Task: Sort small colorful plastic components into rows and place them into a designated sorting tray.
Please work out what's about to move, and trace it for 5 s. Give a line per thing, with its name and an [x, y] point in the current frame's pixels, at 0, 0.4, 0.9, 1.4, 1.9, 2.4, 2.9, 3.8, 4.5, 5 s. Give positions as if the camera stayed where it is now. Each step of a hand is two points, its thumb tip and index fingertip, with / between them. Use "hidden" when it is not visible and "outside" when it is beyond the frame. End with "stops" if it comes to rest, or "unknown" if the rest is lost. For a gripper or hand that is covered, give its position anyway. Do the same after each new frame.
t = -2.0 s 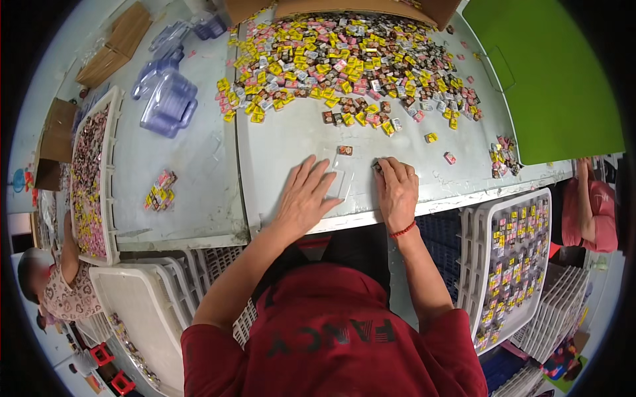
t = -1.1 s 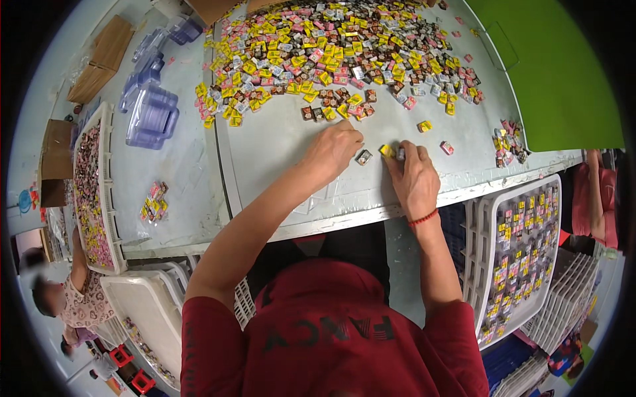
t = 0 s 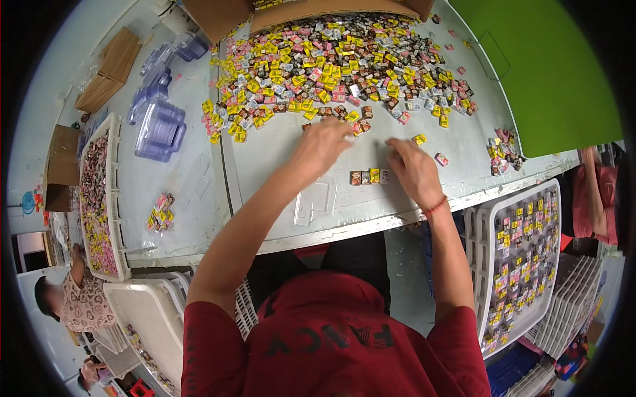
small yellow block: hidden hidden [351, 116] [386, 174] [388, 175] [389, 175] [389, 175] [389, 175] [390, 173] [384, 186]
small dark brown block: hidden hidden hidden [381, 138] [390, 134] [401, 139] [410, 167] [402, 172] stops
left hand: [346, 147]/[347, 133] [345, 134]/[342, 126] [344, 154]/[344, 139] [344, 186]/[345, 170] [336, 161]/[333, 152] [260, 116]/[257, 106] [265, 118]/[267, 109] [345, 185]/[345, 157] [371, 188]/[376, 169] [367, 192]/[372, 164]
right hand: [392, 158]/[388, 141] [375, 132]/[375, 126] [359, 130]/[362, 125] [390, 179]/[395, 169] [392, 139]/[392, 128] [402, 144]/[403, 131] [409, 174]/[413, 160] [406, 180]/[408, 163] [391, 181]/[395, 170] [393, 181]/[398, 172]

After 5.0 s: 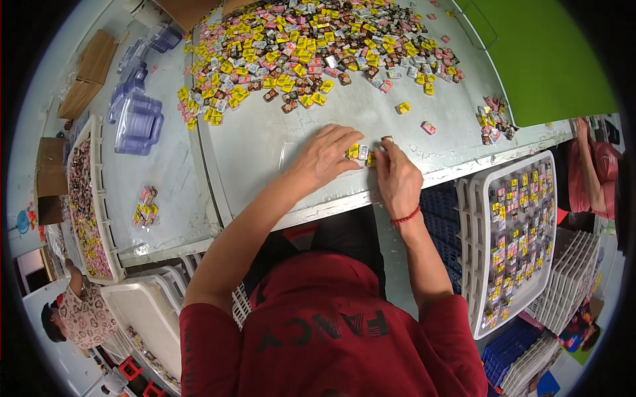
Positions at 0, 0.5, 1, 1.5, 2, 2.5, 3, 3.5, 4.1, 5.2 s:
small brown block: [334, 150] [334, 150] [334, 149] [336, 151] [337, 153] [335, 147] hidden hidden [301, 172] [304, 171]
small black block: [344, 149] [344, 149] [344, 149] [346, 151] [347, 152] [342, 145] [286, 178] [299, 175] hidden [347, 172]
small yellow block: [353, 151] [353, 147] [353, 147] [355, 149] [358, 148] [355, 140] [303, 175] [308, 172] [313, 169] [313, 166]
small white block: [363, 152] [363, 143] [363, 143] [364, 151] [367, 153] hidden hidden hidden hidden [321, 168]
small yellow block: [371, 158] [371, 154] [375, 144] [376, 148] hidden hidden hidden hidden hidden [331, 166]
small pink block: hidden [321, 149] [325, 151] [326, 152] [328, 153] hidden hidden hidden hidden [296, 172]
small dark brown block: [387, 141] [388, 149] [385, 148] [387, 152] hidden hidden hidden hidden hidden [341, 168]
left hand: [353, 165]/[357, 136] [321, 161]/[324, 135] [335, 164]/[338, 135] [355, 168]/[362, 135] [332, 164]/[335, 138] [339, 150]/[345, 134] [284, 182]/[295, 170] [296, 179]/[302, 165] [302, 180]/[304, 165] [297, 171]/[294, 166]
right hand: [380, 152]/[385, 143] [380, 164]/[385, 134] [383, 158]/[386, 137] [388, 162]/[389, 141] [376, 160]/[374, 135] [368, 148]/[364, 130] [318, 186]/[317, 167] [315, 189]/[317, 171] [334, 173]/[332, 158] [352, 179]/[355, 165]

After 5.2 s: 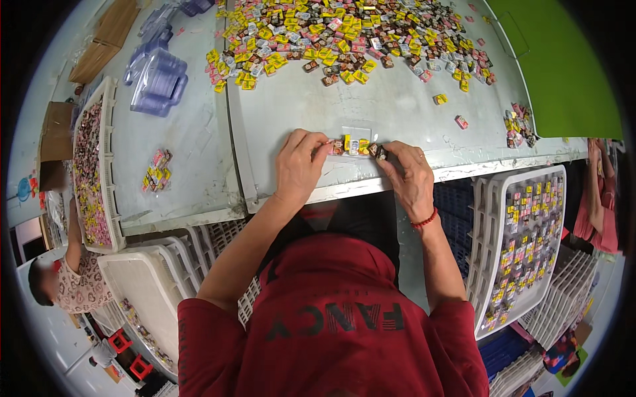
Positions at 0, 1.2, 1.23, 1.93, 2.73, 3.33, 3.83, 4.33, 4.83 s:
small yellow block: [346, 143] [366, 166] [368, 170] [385, 167] hidden hidden hidden [381, 167] [386, 168]
left hand: [326, 147]/[324, 142] [355, 163]/[357, 153] [356, 164]/[358, 153] [362, 167]/[366, 146] [351, 157]/[355, 132] [350, 154]/[357, 136] [348, 155]/[356, 137] [369, 170]/[378, 148] [364, 161]/[365, 144]
right hand: [382, 162]/[387, 148] [373, 174]/[375, 156] [372, 176]/[372, 158] [384, 168]/[389, 153] [371, 152]/[370, 139] [367, 154]/[369, 145] [369, 166]/[368, 149] [381, 181]/[388, 164] [389, 173]/[394, 164]

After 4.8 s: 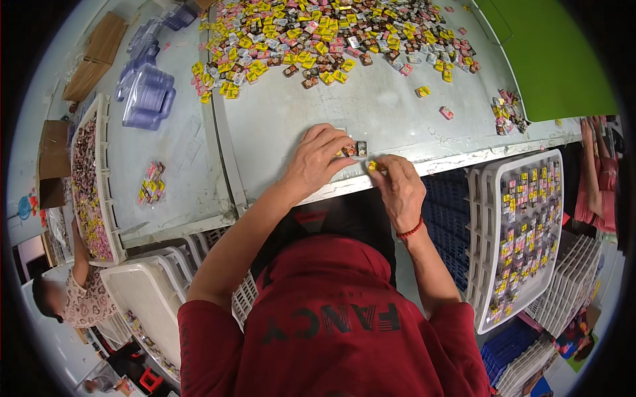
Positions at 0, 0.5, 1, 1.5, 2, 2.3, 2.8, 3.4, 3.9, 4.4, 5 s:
clear plastic blister tray: [344, 144] [342, 144] [340, 149] [337, 149] [332, 151] stops
small black block: [361, 148] [361, 148] [357, 150] [355, 147] [342, 151] [339, 151] [341, 151] [343, 152] hidden hidden [344, 150]
small yellow block: [373, 166] [373, 163] [375, 157] [377, 148] [363, 145] [352, 143] [351, 146] [348, 147] [347, 147] [347, 148] [352, 147]
small yellow block: [340, 153] [334, 151] hidden hidden hidden hidden hidden hidden hidden hidden [323, 151]
small dark brown block: [349, 151] [342, 150] hidden hidden hidden hidden hidden hidden hidden hidden [336, 151]
left hand: [350, 160]/[349, 143] [341, 158]/[343, 144] [351, 165]/[359, 143] [355, 166]/[358, 148] [344, 163]/[345, 144] [339, 162]/[340, 147] [346, 158]/[349, 143] [340, 157]/[342, 147] [338, 157]/[338, 146] [339, 158]/[339, 148] [327, 165]/[325, 142]
right hand: [376, 170]/[380, 160] [375, 171]/[376, 157] [378, 166]/[382, 156] [381, 157]/[386, 147] [370, 155]/[374, 146] [362, 150]/[364, 142] [362, 148]/[362, 140] [355, 152]/[354, 141] [359, 150]/[354, 139] [359, 152]/[356, 141] [362, 156]/[359, 140]

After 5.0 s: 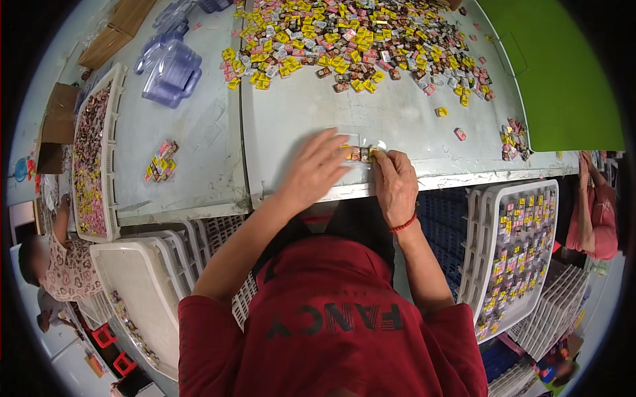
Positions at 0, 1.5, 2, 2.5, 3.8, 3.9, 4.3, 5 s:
clear plastic blister tray: [353, 151] [341, 154] [339, 154] [345, 157] [345, 157] [345, 157] [345, 157] [354, 157]
small yellow block: [441, 112] [441, 112] [441, 112] [441, 112] [395, 139] [394, 123] [341, 138] [344, 143]
small pink block: hidden hidden hidden [408, 130] [405, 131] [406, 132] [350, 139] [353, 144]
left hand: [345, 168]/[348, 146] [353, 190]/[356, 147] [355, 189]/[359, 147] [362, 123]/[367, 112] [393, 144]/[397, 133] [389, 132]/[392, 121] [339, 145]/[339, 134] [349, 161]/[352, 148]
right hand: [379, 164]/[378, 148] [441, 105]/[473, 95] [418, 90]/[431, 81] [426, 137]/[428, 129] [406, 137]/[409, 127] [407, 138]/[409, 129] [355, 143]/[357, 131] [366, 153]/[362, 142]

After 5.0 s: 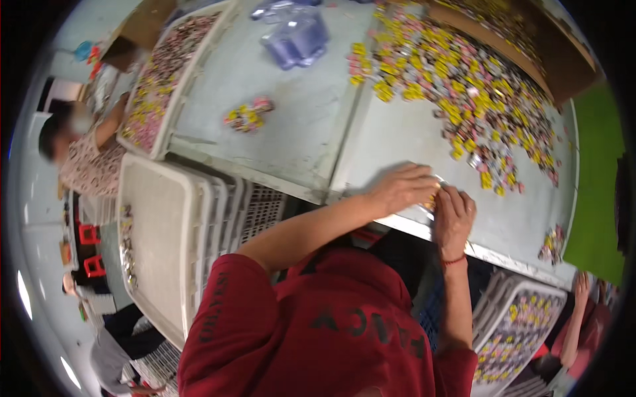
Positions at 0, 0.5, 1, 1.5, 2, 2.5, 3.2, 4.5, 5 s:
clear plastic blister tray: [427, 198] [423, 195] [417, 194] [395, 166] [306, 112] [245, 115] stops
clear plastic blister tray: hidden hidden [315, 109] [315, 109] [315, 109] [315, 109] [315, 109] [406, 191] [406, 191]
small brown block: hidden hidden [400, 202] [399, 185] [328, 123] [260, 107] hidden hidden hidden
small black block: hidden hidden [436, 194] [399, 150] [300, 126] [222, 116] hidden hidden hidden
small yellow block: hidden hidden [443, 191] [399, 141] [279, 95] [216, 116] hidden hidden hidden
small white block: hidden hidden [408, 200] [398, 176] hidden hidden hidden hidden hidden
small yellow block: hidden hidden [419, 199] [399, 167] [302, 109] [238, 112] hidden hidden hidden
small pink block: hidden hidden [401, 208] [398, 197] [310, 133] [254, 107] hidden hidden hidden
small dark brown block: hidden hidden [426, 196] [399, 158] [308, 129] [233, 113] hidden hidden hidden
small yellow block: [428, 184] [427, 187] [413, 184] [387, 165] [302, 121] hidden hidden hidden hidden
small pink block: [433, 187] [433, 191] [423, 183] [387, 156] hidden hidden hidden hidden hidden
small brown block: hidden hidden hidden hidden hidden hidden hidden [439, 143] [437, 159]
left hand: [422, 201]/[430, 190] [414, 201]/[426, 176] [422, 175]/[418, 168] [382, 155]/[380, 159] [288, 124]/[294, 126] [231, 120]/[236, 123] [316, 131]/[318, 123] [435, 152]/[440, 137] [435, 168]/[448, 148]
right hand: [439, 200]/[440, 189] [443, 198]/[449, 185] [437, 208]/[445, 193] [433, 200]/[439, 188] [424, 192]/[424, 182] [423, 189]/[424, 181] [416, 193]/[419, 184] [461, 155]/[469, 146] [466, 173]/[466, 162]

